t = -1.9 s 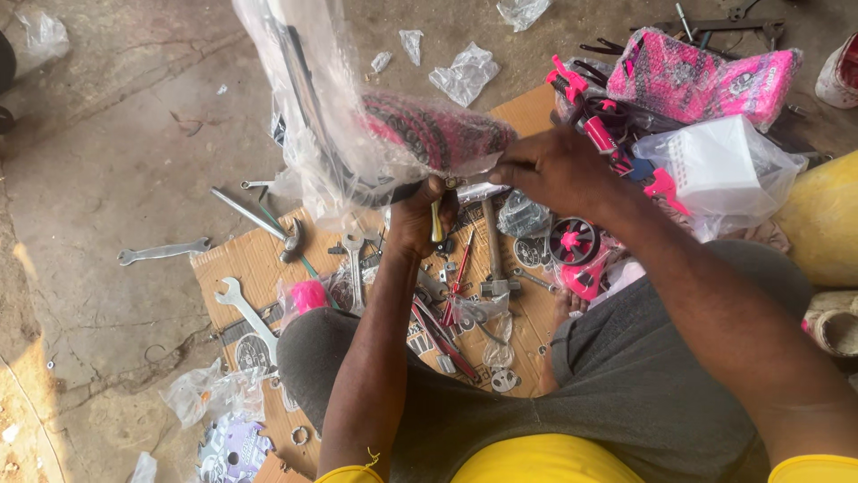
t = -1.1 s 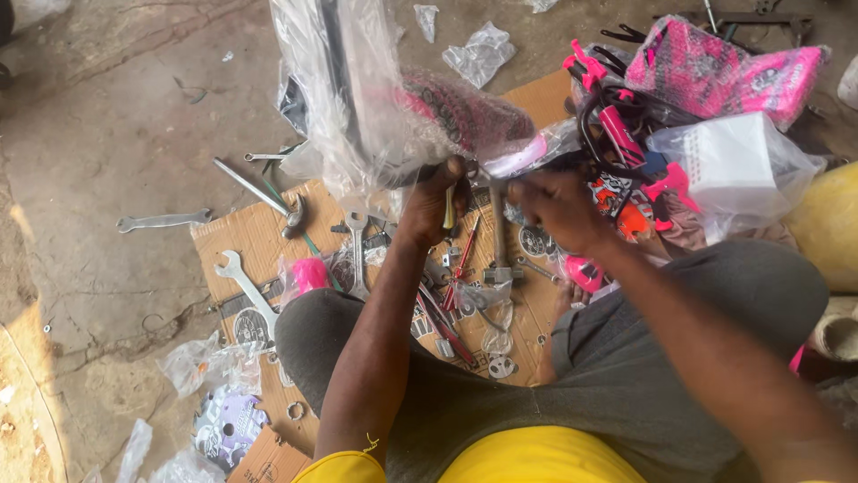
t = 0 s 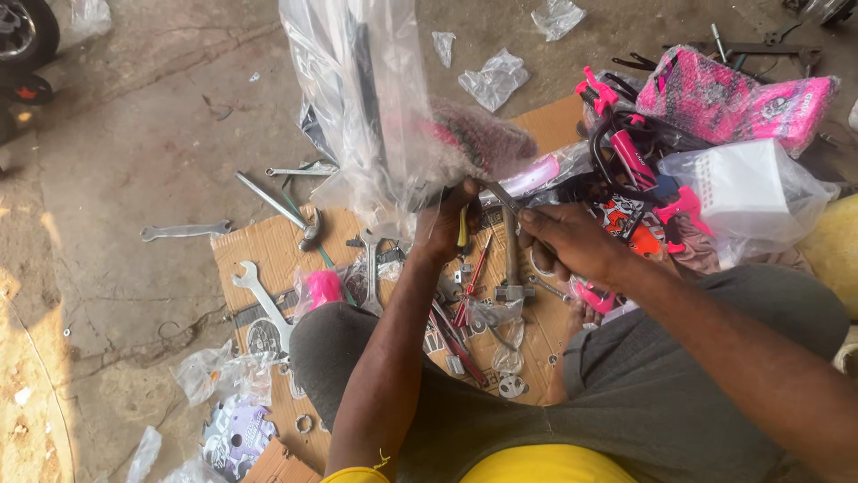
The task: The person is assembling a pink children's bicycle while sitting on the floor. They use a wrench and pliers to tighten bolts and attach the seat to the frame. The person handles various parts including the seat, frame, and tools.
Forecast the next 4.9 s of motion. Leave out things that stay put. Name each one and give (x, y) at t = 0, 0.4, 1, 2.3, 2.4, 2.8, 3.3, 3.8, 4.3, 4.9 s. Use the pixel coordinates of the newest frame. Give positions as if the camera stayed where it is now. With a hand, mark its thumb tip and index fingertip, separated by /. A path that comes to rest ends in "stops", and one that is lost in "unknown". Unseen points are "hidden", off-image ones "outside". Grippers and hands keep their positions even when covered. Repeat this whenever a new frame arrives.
plastic-wrapped pink bicycle seat with backrest: (418, 138) (427, 138) (417, 135) (419, 135) (403, 134) (427, 143) (409, 137) (420, 140) (390, 135) (408, 144)
steel wrench: (509, 204) (531, 182) (523, 178) (526, 180) (519, 189) (466, 251) (516, 205) (505, 233) (503, 233) (523, 196)
left hand: (471, 183)/(479, 193) (472, 182)/(478, 192) (465, 175)/(476, 185) (468, 185)/(467, 191) (461, 184)/(463, 189) (475, 196)/(458, 171) (455, 184)/(468, 181) (471, 196)/(471, 201) (446, 176)/(456, 176) (461, 192)/(459, 203)
right hand: (529, 214)/(532, 248) (554, 183)/(576, 211) (549, 177)/(565, 187) (548, 179)/(574, 195) (547, 194)/(559, 214) (474, 256)/(449, 284) (540, 213)/(549, 247) (504, 233)/(508, 268) (521, 251)/(510, 291) (546, 210)/(561, 228)

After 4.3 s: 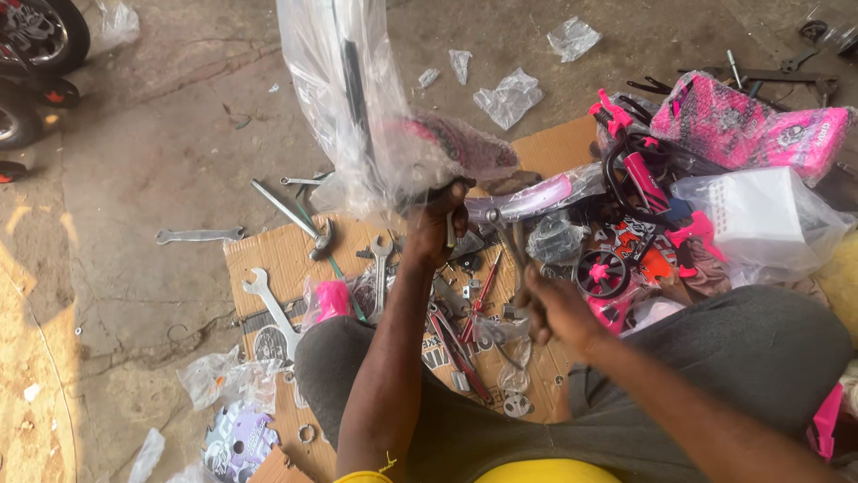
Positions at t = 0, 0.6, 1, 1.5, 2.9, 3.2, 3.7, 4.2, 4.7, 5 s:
plastic-wrapped pink bicycle seat with backrest: (405, 150) (424, 160) (404, 153) (414, 153) (431, 150) (414, 158) (353, 144) (400, 142) (433, 147) (416, 135)
steel wrench: (513, 251) (535, 215) (466, 260) (532, 207) (543, 220) (529, 247) (458, 236) (480, 254) (538, 245) (531, 230)
left hand: (459, 193)/(468, 192) (473, 209)/(472, 220) (460, 189)/(464, 194) (460, 199)/(469, 210) (475, 202)/(484, 210) (466, 214)/(470, 219) (437, 190)/(454, 182) (461, 189)/(477, 189) (478, 204)/(493, 206) (469, 188)/(492, 196)
right hand: (532, 270)/(519, 309) (558, 231)/(573, 249) (481, 281)/(457, 315) (565, 210)/(589, 241) (575, 231)/(589, 262) (542, 262)/(552, 285) (462, 266)/(444, 279) (486, 289)/(464, 302) (561, 266)/(555, 281) (553, 254)/(556, 271)

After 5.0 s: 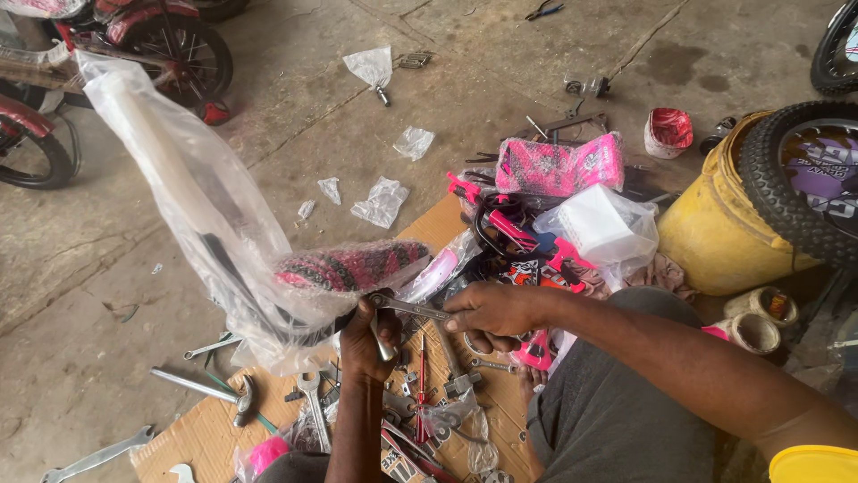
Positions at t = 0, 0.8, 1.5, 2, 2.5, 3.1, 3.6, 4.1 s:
plastic-wrapped pink bicycle seat with backrest: (295, 270) (320, 269) (295, 268) (291, 276) (288, 282) (286, 278) (288, 278) (317, 279)
steel wrench: (425, 311) (394, 334) (625, 147) (645, 180) (432, 309) (389, 334) (413, 336) (444, 303)
left hand: (360, 296)/(385, 295) (370, 288)/(381, 290) (365, 292)/(375, 294) (358, 289)/(376, 288) (349, 307)/(368, 297) (363, 295)/(370, 295) (362, 298)/(376, 296) (381, 310)/(391, 304)
right hand: (451, 325)/(462, 338) (393, 356)/(386, 369) (593, 219)/(567, 207) (636, 176)/(620, 174) (464, 313)/(464, 326) (396, 355)/(388, 363) (436, 357)/(430, 377) (466, 309)/(482, 322)

